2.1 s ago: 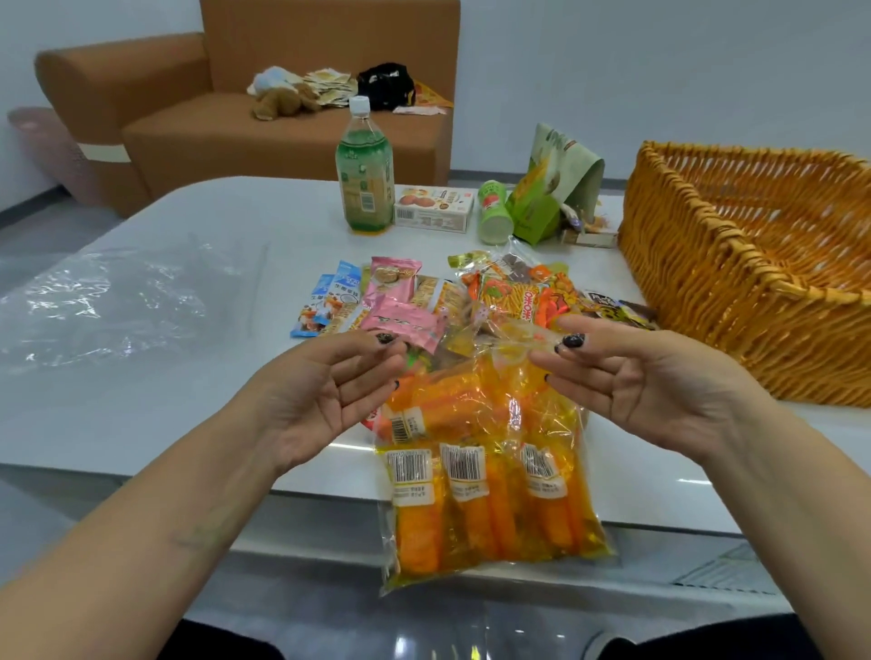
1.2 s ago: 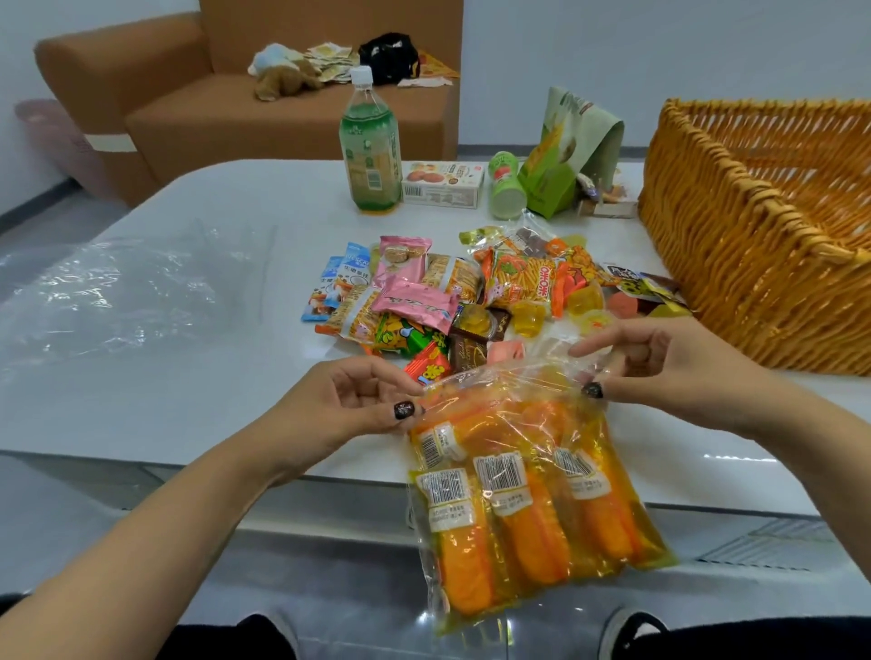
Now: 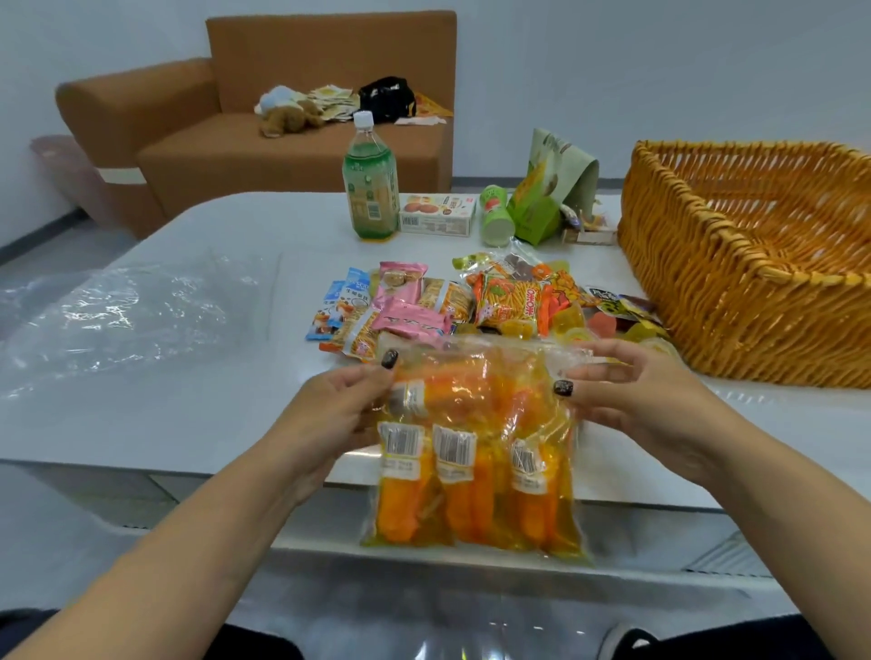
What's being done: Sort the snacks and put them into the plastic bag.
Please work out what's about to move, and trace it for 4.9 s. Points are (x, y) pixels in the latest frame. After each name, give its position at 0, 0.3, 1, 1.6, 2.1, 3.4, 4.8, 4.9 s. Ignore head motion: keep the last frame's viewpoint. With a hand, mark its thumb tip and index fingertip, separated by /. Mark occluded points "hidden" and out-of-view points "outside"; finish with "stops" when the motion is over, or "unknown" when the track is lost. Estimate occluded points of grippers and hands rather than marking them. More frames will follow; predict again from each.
clear bag of orange snack sticks: (476, 446) (459, 433) (462, 470) (531, 371) outside (762, 223) (746, 223) (747, 226)
left hand: (395, 368)/(408, 386) (367, 331)/(394, 343) (429, 353)/(434, 375) (468, 254)/(469, 240) (567, 277)/(564, 229) (574, 313)/(602, 300) (565, 317)/(594, 300) (565, 318)/(594, 301)
right hand: (562, 393)/(565, 351) (572, 378)/(550, 337) (517, 462)/(481, 364) (566, 383)/(551, 306) outside (753, 239)/(792, 225) (723, 219)/(729, 177) (729, 199)/(730, 183)

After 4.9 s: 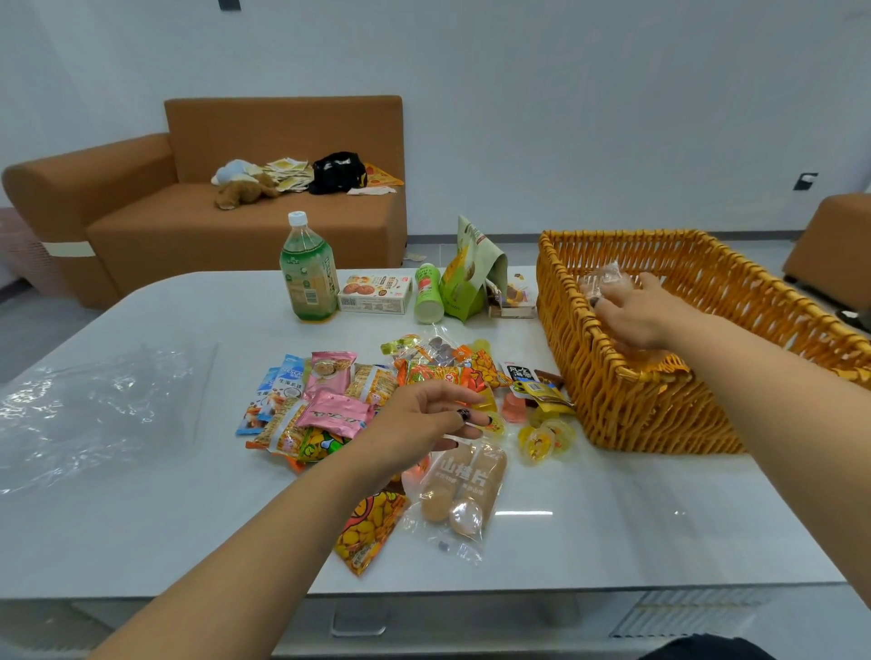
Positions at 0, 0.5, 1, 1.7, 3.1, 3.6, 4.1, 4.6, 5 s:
left hand: (458, 419)/(481, 403) (460, 419)/(481, 403) (456, 426)/(477, 410) (416, 435)/(438, 419) (636, 280)/(624, 285) (604, 279)/(604, 275) (598, 281)/(592, 284) (564, 308)/(556, 307) (596, 279)/(568, 278)
right hand: (600, 298)/(605, 280) (602, 283)/(610, 257) (594, 301)/(613, 282) (565, 284)/(571, 250) (610, 344)/(614, 322) (617, 352)/(627, 313) (606, 344)/(608, 330) (590, 330)/(588, 304) (606, 311)/(594, 300)

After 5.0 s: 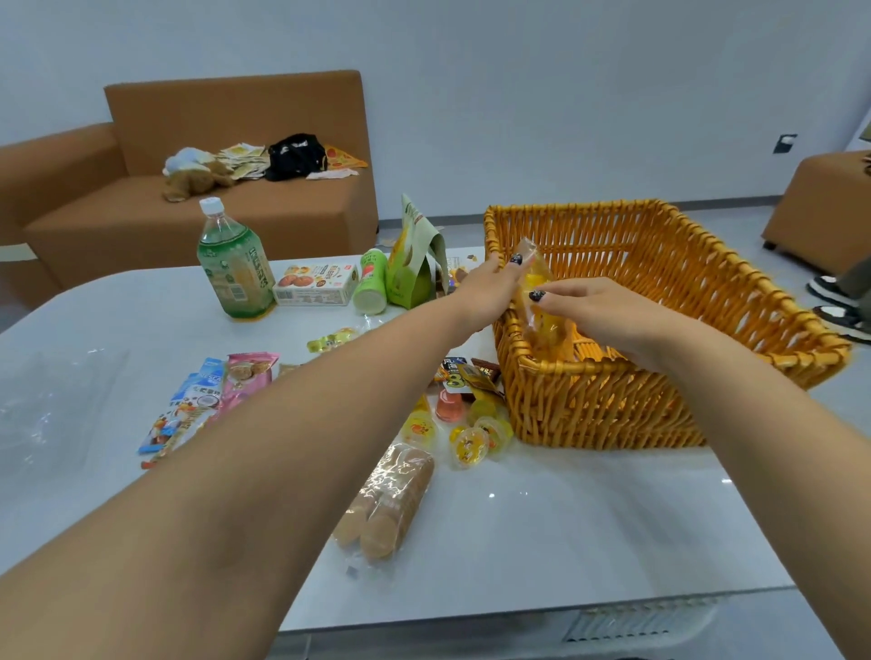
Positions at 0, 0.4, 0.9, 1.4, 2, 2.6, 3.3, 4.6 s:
clear bag of orange snack sticks: (542, 306) (536, 301) (541, 293) (545, 310) (546, 316) (515, 309) stops
clear plastic bag with white lettering: (48, 406) (48, 406) (48, 406) (48, 406) (48, 406) (48, 406) (48, 406) (3, 442)
left hand: (527, 256)/(505, 256) (534, 255)/(515, 270) (507, 262)/(517, 269) (517, 252)/(513, 286) (523, 273)/(505, 273) (423, 333)/(423, 348) (172, 482)/(177, 451) (24, 479)/(32, 429)
right hand: (533, 293)/(527, 280) (555, 317)/(522, 282) (539, 345)/(548, 273) (562, 324)/(537, 284) (565, 290)/(547, 284) (497, 336)/(492, 324) (285, 500)/(283, 464) (273, 455)/(271, 411)

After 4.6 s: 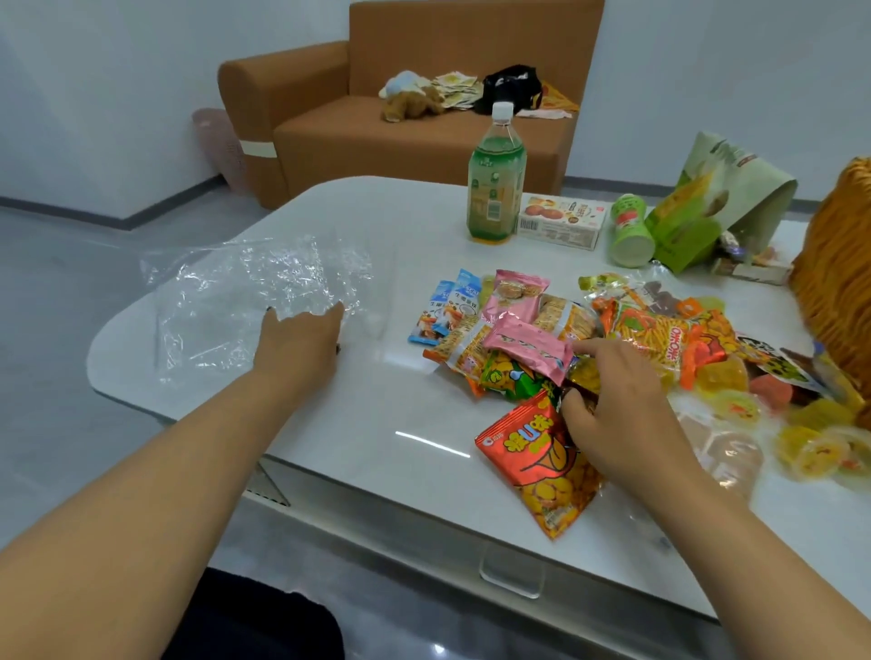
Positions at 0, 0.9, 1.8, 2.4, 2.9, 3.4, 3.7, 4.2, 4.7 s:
clear plastic bag with white lettering: (252, 302) (551, 354) (646, 256) (613, 365) (593, 425) (581, 409) (600, 436) (648, 499) (694, 560)
left hand: (325, 334)/(332, 293) (599, 408)/(602, 418) (502, 347)/(505, 320) (450, 318)/(476, 332) (442, 450)/(473, 375) (448, 478)/(453, 417) (444, 498)/(455, 431) (491, 544)/(510, 409) (502, 614)/(557, 393)
right hand: (572, 385)/(572, 339) (632, 361)/(623, 352) (735, 315)/(744, 278) (723, 398)/(736, 385) (689, 424)/(711, 430) (666, 403)/(665, 402) (647, 437)/(592, 410) (521, 467)/(491, 441) (547, 565)/(498, 513)

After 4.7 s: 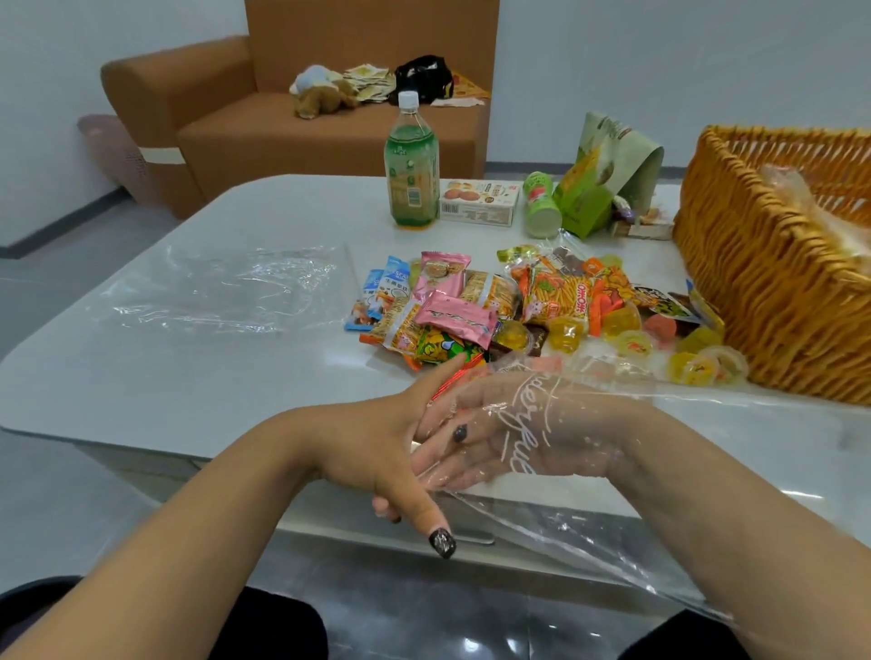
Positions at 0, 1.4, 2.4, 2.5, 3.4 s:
clear plastic bag with white lettering: (592, 463) (386, 255) (379, 244) (378, 243) (409, 279)
orange fries snack packet: (558, 297) (550, 292) (525, 344) (529, 339) (608, 266)
left hand: (447, 545)/(479, 351) (354, 334)/(289, 276) (349, 327)/(283, 280) (347, 328)/(281, 278) (354, 350)/(314, 284)
right hand: (466, 482)/(436, 462) (533, 318)/(588, 283) (523, 330)/(556, 300) (503, 351)/(563, 337) (614, 299)/(632, 248)

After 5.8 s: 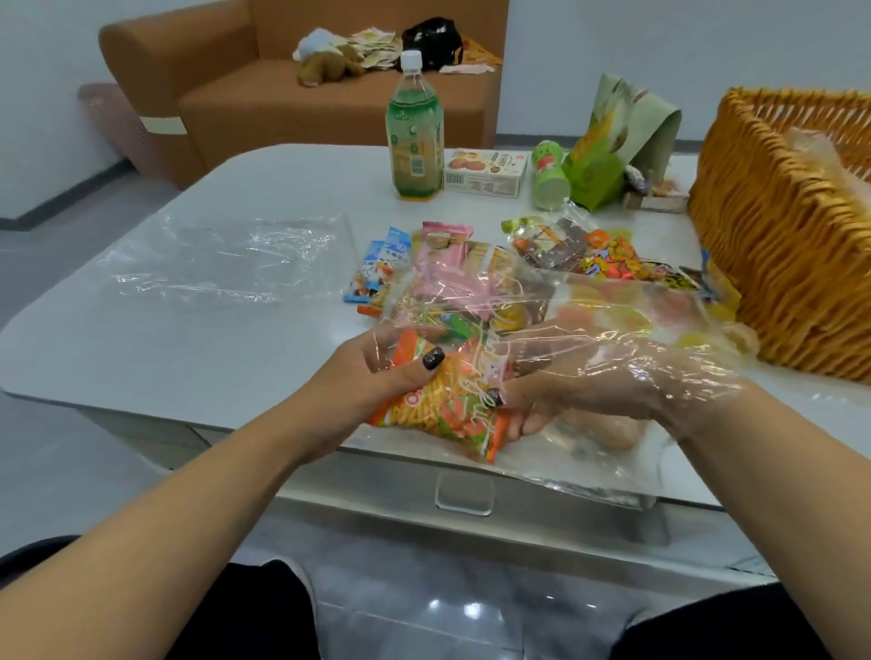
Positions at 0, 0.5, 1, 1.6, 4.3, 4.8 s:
clear plastic bag with white lettering: (544, 381) (509, 423) (418, 311) (281, 252) (525, 366) (474, 318)
orange fries snack packet: (442, 395) (392, 425) (316, 353) (223, 310) (382, 412) (362, 369)
orange fries snack packet: hidden hidden hidden (415, 309) (411, 294) (374, 272)
left hand: (449, 365)/(443, 333) (422, 410)/(404, 336) (289, 278)/(310, 294) (159, 245)/(183, 256) (389, 323)/(398, 266) (374, 282)/(377, 270)

